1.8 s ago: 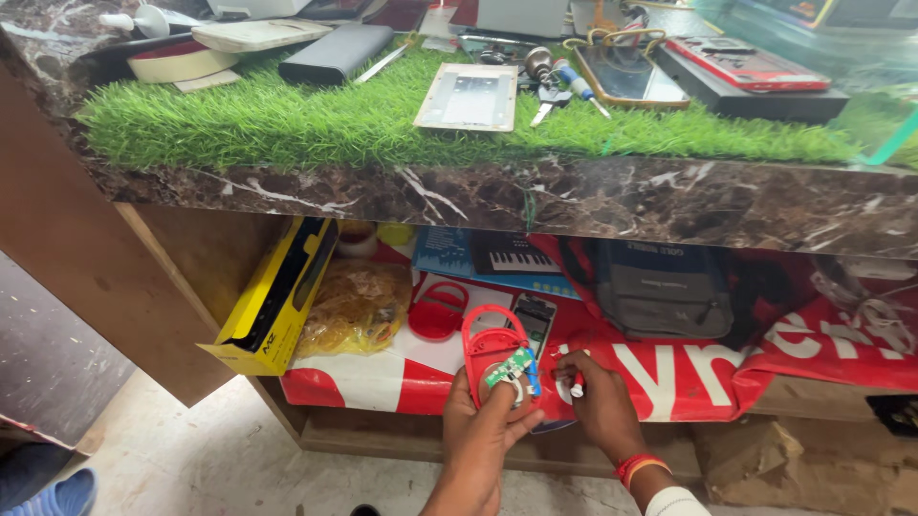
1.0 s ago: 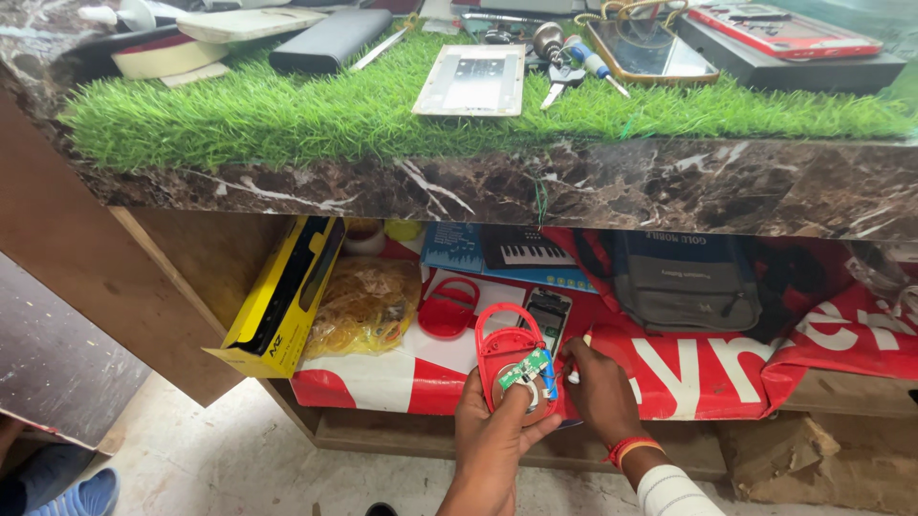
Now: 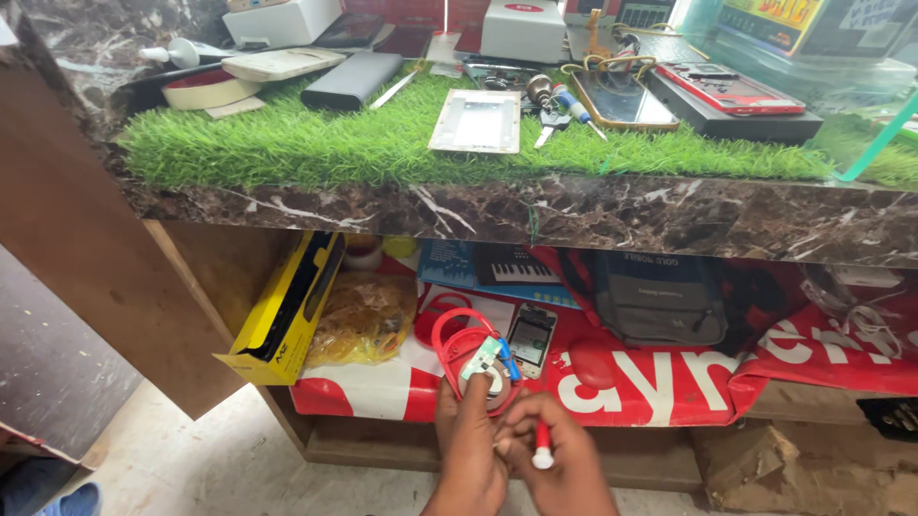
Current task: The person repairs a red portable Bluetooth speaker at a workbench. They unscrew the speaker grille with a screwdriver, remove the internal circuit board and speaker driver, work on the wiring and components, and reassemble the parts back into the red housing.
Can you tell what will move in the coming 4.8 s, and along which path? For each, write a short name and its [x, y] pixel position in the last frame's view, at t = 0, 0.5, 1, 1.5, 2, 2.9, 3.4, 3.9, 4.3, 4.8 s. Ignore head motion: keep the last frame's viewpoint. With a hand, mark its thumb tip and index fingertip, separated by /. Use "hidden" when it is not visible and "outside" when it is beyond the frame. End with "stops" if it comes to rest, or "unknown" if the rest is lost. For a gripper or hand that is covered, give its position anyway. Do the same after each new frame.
open red speaker housing with circuit board and driver: [476, 361] [479, 354] [482, 361] [539, 388] [553, 405] [555, 412] [557, 415] stops
red screwdriver with white cap: [542, 436] [536, 441] [530, 450] [606, 404] [607, 405] [609, 408] [615, 406] [606, 409] stops
left hand: [479, 373]/[479, 360] [478, 369]/[484, 354] [482, 375]/[484, 356] [545, 412]/[533, 377] [560, 422]/[547, 367] [562, 434]/[553, 376] [560, 428]/[559, 381] [562, 429]/[561, 385] [564, 437]/[560, 386] [562, 440]/[559, 387]
right hand: [497, 442]/[507, 419] [491, 456]/[507, 429] [495, 460]/[505, 432] [561, 406]/[580, 395] [565, 410]/[579, 397] [566, 409]/[580, 396] [575, 410]/[578, 395] [576, 421]/[572, 399] [570, 419]/[572, 396] [563, 413]/[569, 390]

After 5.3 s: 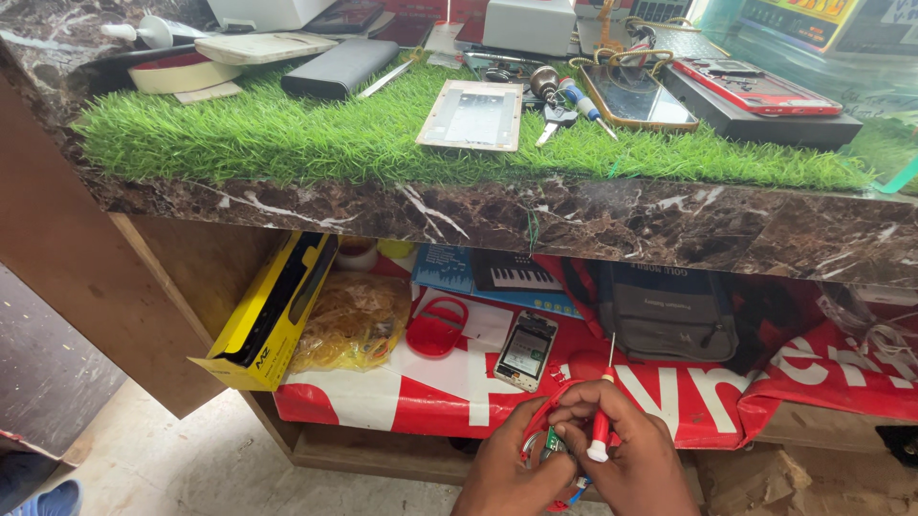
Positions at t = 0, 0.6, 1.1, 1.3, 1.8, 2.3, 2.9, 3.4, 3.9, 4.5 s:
left hand: [562, 454]/[553, 399] [558, 457]/[558, 398] [559, 460]/[553, 402] [561, 463]/[548, 403] [559, 461]/[550, 401] [560, 460]/[548, 401] [548, 433]/[551, 402] [548, 432]/[557, 416] [548, 427]/[559, 412] [554, 431]/[557, 409]
right hand: [561, 431]/[566, 401] [566, 427]/[570, 399] [575, 432]/[568, 401] [578, 438]/[568, 404] [575, 433]/[567, 403] [571, 432]/[574, 396] [572, 437]/[570, 401] [569, 434]/[570, 402] [574, 431]/[571, 394] [576, 436]/[573, 397]

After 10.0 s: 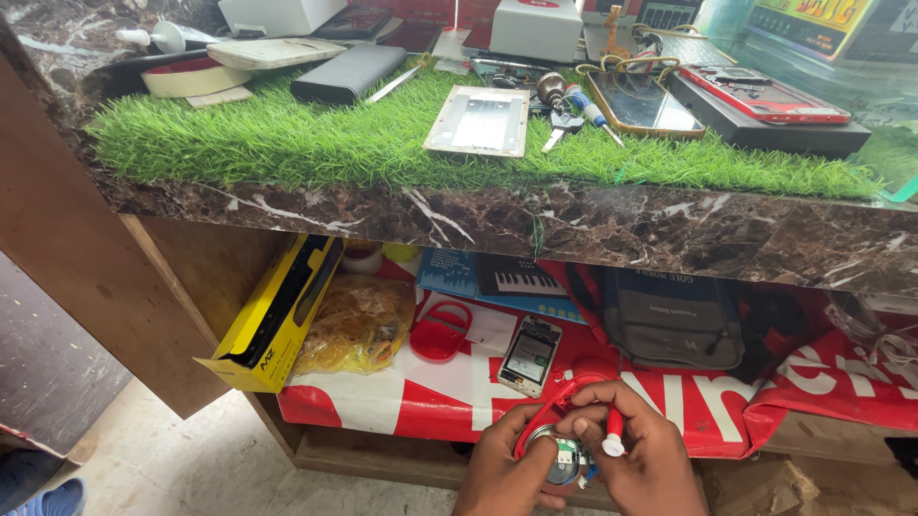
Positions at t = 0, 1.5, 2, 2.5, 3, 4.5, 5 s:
open red speaker housing with circuit board and driver: [555, 436] [550, 420] [551, 416] [550, 411] [550, 411] [543, 407] [546, 421]
red screwdriver with white cap: [615, 421] [623, 420] [666, 422] [640, 432] [633, 433] [606, 442] [596, 442]
left hand: [549, 438]/[552, 412] [538, 427]/[544, 399] [533, 427]/[535, 395] [534, 425]/[536, 391] [532, 426]/[535, 392] [523, 420]/[526, 394] [531, 422]/[541, 409]
right hand: [577, 426]/[574, 408] [590, 412]/[583, 383] [621, 405]/[613, 394] [595, 424]/[601, 423] [590, 427]/[597, 424] [561, 450]/[563, 398] [556, 454]/[553, 395]

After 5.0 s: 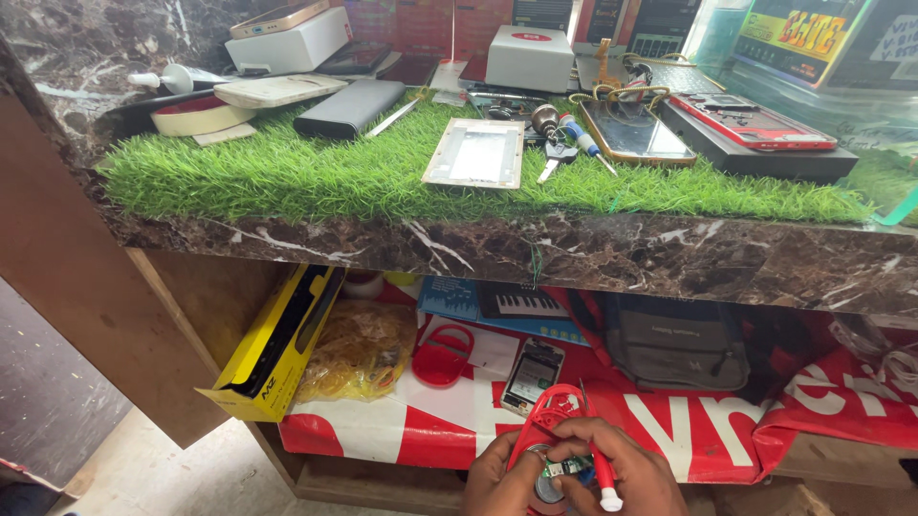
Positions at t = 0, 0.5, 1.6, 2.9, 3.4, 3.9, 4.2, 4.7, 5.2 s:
open red speaker housing with circuit board and driver: [551, 447] [553, 448] [555, 444] [555, 444] [554, 446] [553, 448] [555, 446] [554, 440] [533, 417]
red screwdriver with white cap: [602, 469] [599, 465] [596, 465] [595, 463] [591, 467] [593, 461] [597, 455] [601, 451] [595, 427]
left hand: [536, 448]/[546, 434] [525, 445]/[544, 434] [526, 447]/[543, 429] [527, 444]/[546, 429] [531, 451]/[547, 432] [538, 457]/[548, 437] [538, 458]/[552, 436] [527, 443]/[545, 431] [507, 418]/[534, 417]
right hand: [563, 482]/[558, 420] [550, 483]/[559, 420] [556, 481]/[556, 419] [551, 478]/[555, 419] [554, 483]/[554, 421] [556, 481]/[558, 419] [557, 476]/[559, 418] [549, 467]/[559, 411] [534, 427]/[557, 378]

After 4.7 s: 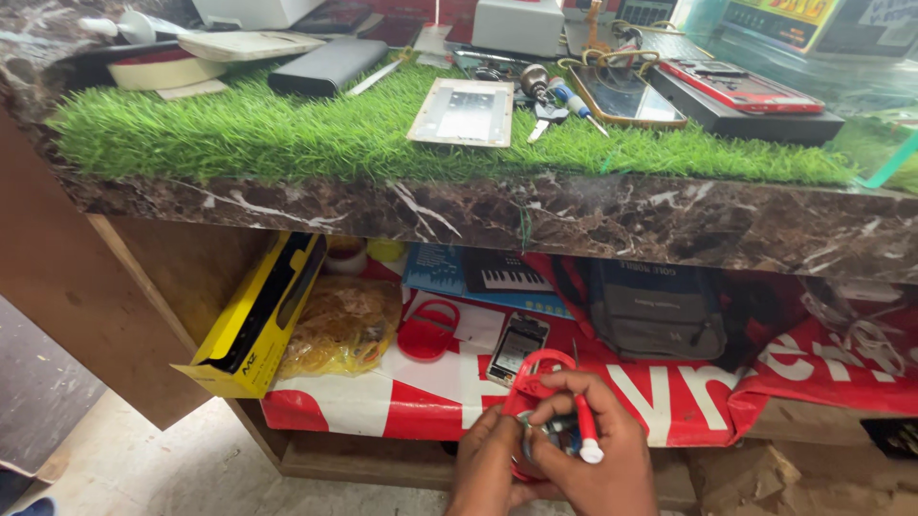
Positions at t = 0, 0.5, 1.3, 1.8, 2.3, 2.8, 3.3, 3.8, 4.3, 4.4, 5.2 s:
open red speaker housing with circuit board and driver: [539, 413] [518, 390] [485, 373] [488, 378] [491, 371] [496, 376] [493, 379] [492, 381] [502, 386] stops
red screwdriver with white cap: [585, 421] [580, 397] [629, 392] [576, 387] [614, 339] [610, 419] [589, 431] [597, 416] [589, 422] [595, 420] [628, 427]
left hand: [512, 416]/[530, 405] [493, 392]/[520, 391] [461, 372]/[481, 372] [463, 375]/[482, 378] [469, 371]/[484, 370] [473, 376]/[484, 370] [472, 397]/[500, 374] [473, 395]/[500, 382] [484, 408]/[505, 389] [487, 408]/[505, 387] [480, 404]/[498, 390]
right hand: [534, 438]/[544, 384] [520, 399]/[543, 351] [600, 396]/[619, 373] [559, 395]/[567, 381] [578, 323]/[585, 314] [545, 422]/[596, 375] [528, 426]/[578, 378] [548, 425]/[578, 372] [544, 430]/[574, 382] [547, 428]/[575, 382] [610, 402]/[605, 374]

